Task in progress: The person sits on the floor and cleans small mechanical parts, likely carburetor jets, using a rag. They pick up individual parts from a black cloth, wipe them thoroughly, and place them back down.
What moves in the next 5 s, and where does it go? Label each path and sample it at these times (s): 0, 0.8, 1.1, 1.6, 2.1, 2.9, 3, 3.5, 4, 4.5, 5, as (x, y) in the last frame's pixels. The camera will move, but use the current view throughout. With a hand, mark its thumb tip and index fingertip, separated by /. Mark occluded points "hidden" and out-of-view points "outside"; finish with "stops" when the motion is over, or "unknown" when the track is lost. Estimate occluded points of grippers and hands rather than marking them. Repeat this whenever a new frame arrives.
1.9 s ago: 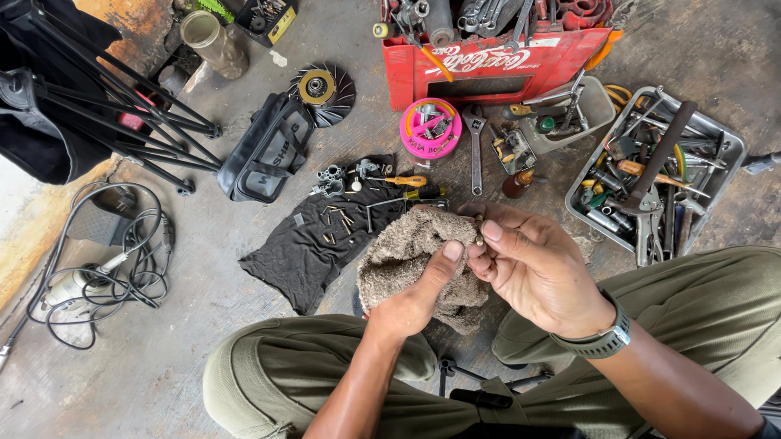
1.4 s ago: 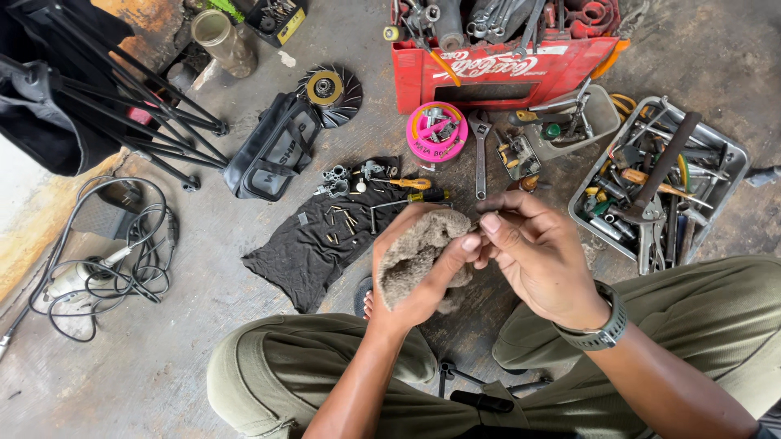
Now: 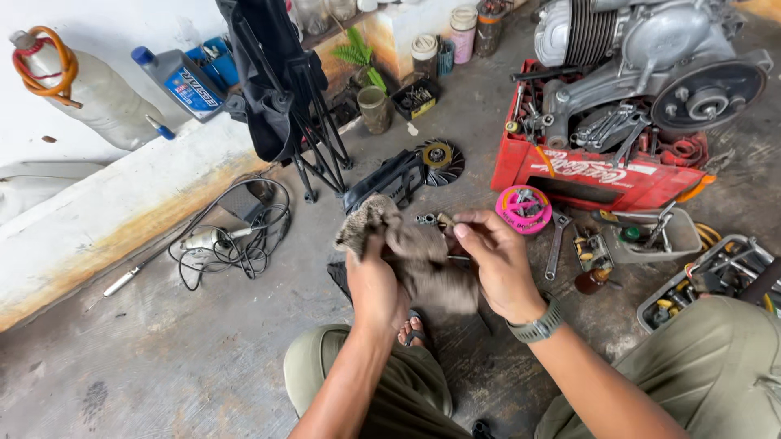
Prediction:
dirty beige knit rag: (409, 250) (368, 187) (379, 184) (368, 185) (366, 186) (352, 200) (340, 200) (391, 222) (461, 218) (467, 264) (474, 267)
small brass carburetor jet: (445, 219) (436, 273) (413, 290) hidden hidden (387, 299) stops
small brass carburetor jet: hidden hidden hidden hidden hidden (409, 277) (408, 278) (421, 236) (444, 245) (474, 258) (515, 275)
left hand: (385, 224)/(394, 204) (371, 202)/(358, 183) (380, 203)/(369, 175) (369, 207)/(359, 177) (367, 206)/(356, 177) (365, 213)/(343, 197) (354, 206)/(334, 199) (386, 222)/(379, 206) (471, 219)/(467, 212) (478, 261)/(469, 242) (490, 273)/(497, 277)
right hand: (461, 226)/(458, 216) (432, 272)/(431, 272) (414, 294)/(415, 289) (407, 300)/(411, 296) (396, 324)/(397, 331) (410, 280)/(407, 275) (409, 281)/(409, 277) (422, 240)/(427, 230) (469, 236)/(482, 222) (498, 280)/(495, 266) (525, 284)/(516, 272)

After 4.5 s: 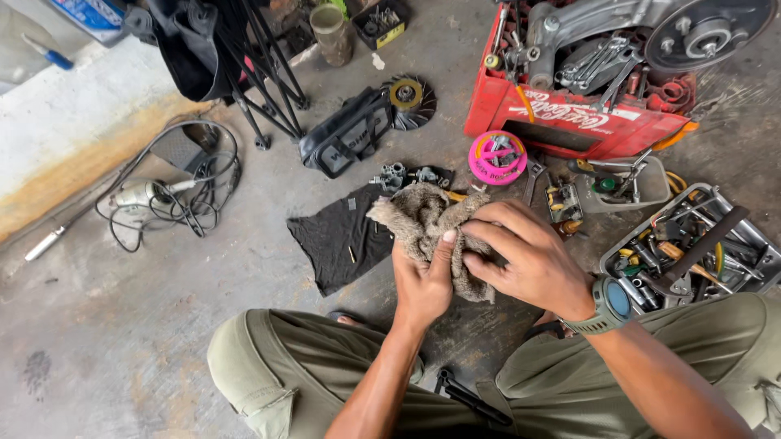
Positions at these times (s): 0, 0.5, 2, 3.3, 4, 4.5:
dirty beige knit rag: (433, 229) (441, 235) (484, 255) (348, 204) (288, 188) (296, 176)
small brass carburetor jet: (441, 222) (487, 245) (481, 225) (418, 217) (379, 230) hidden
left hand: (445, 227)/(436, 203) (459, 242)/(467, 247) (460, 223)/(477, 243) (366, 199)/(317, 178) (296, 189)/(277, 164) (299, 186)/(287, 152)
right hand: (467, 250)/(465, 235) (498, 254)/(488, 242) (486, 229)/(482, 222) (423, 218)/(420, 212) (377, 242)/(376, 243) (410, 227)/(407, 224)

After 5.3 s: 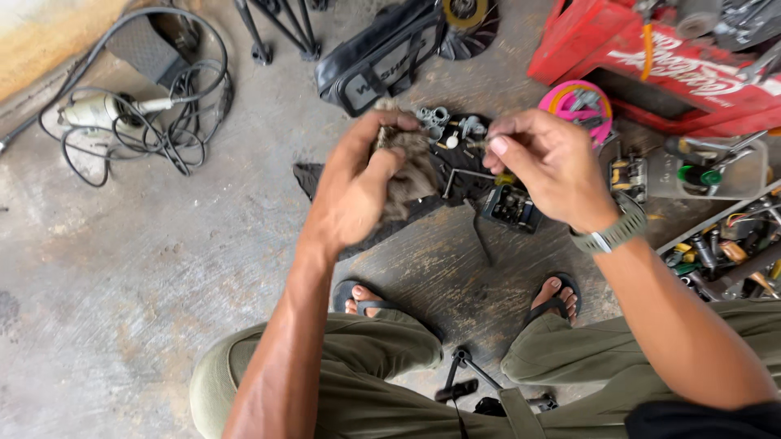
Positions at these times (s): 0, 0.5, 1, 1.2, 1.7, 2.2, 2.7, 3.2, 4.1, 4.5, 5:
dirty beige knit rag: (405, 165) (513, 204) (535, 203) (543, 204) (512, 204) (537, 207) (543, 206) (564, 214) (533, 238) (504, 230) (453, 217)
slim brass jet tube: (487, 143) (553, 209) (562, 211) (566, 212) (577, 215) (592, 220) (608, 224) (597, 217) (579, 207) (540, 214) (478, 204)
small black wire brush: (480, 232) (480, 232) (480, 232) (480, 232) (480, 232) (480, 232) (480, 232) (480, 232) (480, 232) (480, 232) (468, 213)
left hand: (402, 154)/(418, 124) (521, 208)/(530, 189) (545, 216)/(534, 211) (550, 207)/(539, 215) (504, 173)/(519, 174) (530, 195)/(549, 178) (545, 207)/(547, 179) (572, 239)/(559, 202) (580, 230)/(590, 196) (539, 230)/(543, 200) (470, 224)/(474, 194)
right hand: (497, 145)/(492, 135) (561, 216)/(601, 199) (570, 216)/(561, 232) (578, 213)/(565, 227) (597, 214)/(584, 211) (600, 218)/(600, 211) (624, 226)/(622, 215) (607, 219)/(592, 240) (587, 216)/(561, 211) (552, 209)/(518, 211) (469, 236)/(464, 222)

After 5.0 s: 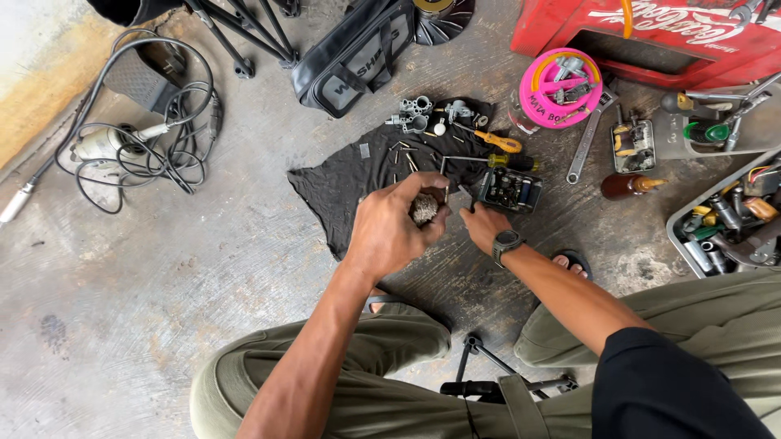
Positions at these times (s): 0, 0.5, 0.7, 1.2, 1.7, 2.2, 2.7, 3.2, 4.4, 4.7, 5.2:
dirty beige knit rag: (423, 209) (446, 211) (470, 226) (496, 238) (520, 253) (511, 241) (508, 239) (504, 238) (520, 257) stops
slim brass jet tube: (447, 193) (477, 177) (500, 184) (526, 205) (547, 215) (543, 202) (535, 196) (528, 192) (550, 217) (552, 219) (559, 216)
small black wire brush: (464, 199) (548, 151) (564, 195) (586, 187) (615, 193) (567, 210) (561, 197) (557, 197) (567, 225) (571, 224) (575, 235)
left hand: (442, 214)/(442, 183) (467, 200)/(468, 176) (493, 207)/(489, 193) (518, 227)/(497, 216) (543, 230)/(544, 222) (528, 213)/(540, 211) (518, 203)/(534, 204) (513, 200)/(530, 206) (532, 211)/(556, 231) (539, 214)/(562, 237) (537, 212)/(558, 240)
right hand: (468, 222)/(463, 208) (569, 177)/(557, 154) (575, 211)/(578, 196) (592, 202)/(588, 195) (565, 199)/(557, 202) (589, 206)/(579, 201) (586, 201)/(581, 203) (580, 198)/(580, 199) (594, 207)/(560, 196) (594, 207)/(560, 200) (599, 220)/(572, 211)

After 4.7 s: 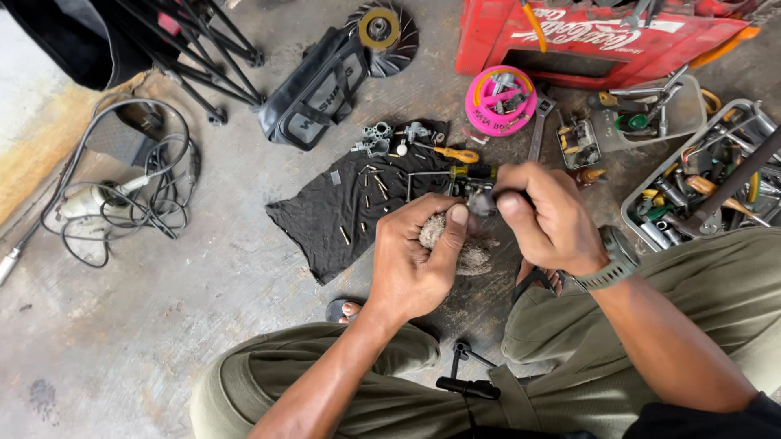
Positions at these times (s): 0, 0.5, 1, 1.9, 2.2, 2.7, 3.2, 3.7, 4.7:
dirty beige knit rag: (449, 241) (450, 240) (453, 249) (457, 253) (458, 252) (454, 258) (451, 257) (439, 248) (442, 248)
slim brass jet tube: (467, 201) (473, 198) (469, 198) (468, 200) (490, 218) (495, 228) (498, 229) (472, 216) (477, 215)
small black wire brush: (483, 204) (486, 211) (496, 204) (484, 191) (547, 168) (556, 191) (551, 204) (492, 212) (580, 174)
left hand: (456, 199)/(478, 216) (454, 197)/(476, 219) (448, 199)/(474, 225) (454, 204)/(476, 230) (477, 224)/(489, 240) (494, 243)/(491, 234) (484, 238)/(492, 236) (461, 220)/(464, 226) (466, 226)/(463, 229)
right hand: (509, 191)/(485, 190) (514, 200)/(496, 197) (523, 194)/(505, 194) (508, 189)/(504, 184) (523, 212)/(508, 195) (523, 217)/(511, 202) (517, 221)/(508, 211) (511, 213)/(522, 206) (530, 198)/(519, 180)

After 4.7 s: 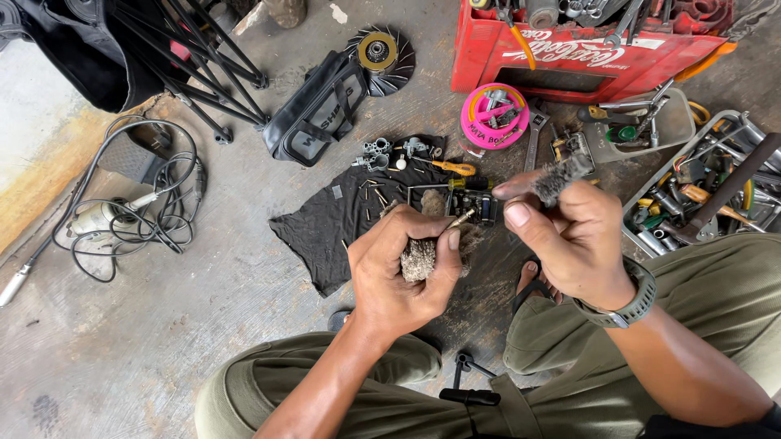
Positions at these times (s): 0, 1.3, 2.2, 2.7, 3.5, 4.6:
dirty beige knit rag: (430, 250) (453, 240) (452, 237) (473, 249) (467, 256) (462, 263)
slim brass jet tube: (461, 218) hidden hidden hidden hidden (482, 238)
small black wire brush: (559, 179) (526, 223) (511, 216) (534, 214) (558, 243) (581, 240)
left hand: (451, 229)/(449, 232) (463, 225)/(465, 221) (452, 224)/(457, 221) (465, 248)/(471, 248) (471, 240)/(478, 241) (470, 245)/(474, 235)
right hand: (513, 203)/(503, 187) (477, 226)/(472, 210) (482, 217)/(477, 210) (487, 228)/(487, 234) (510, 233)/(501, 232) (497, 232)/(493, 229)

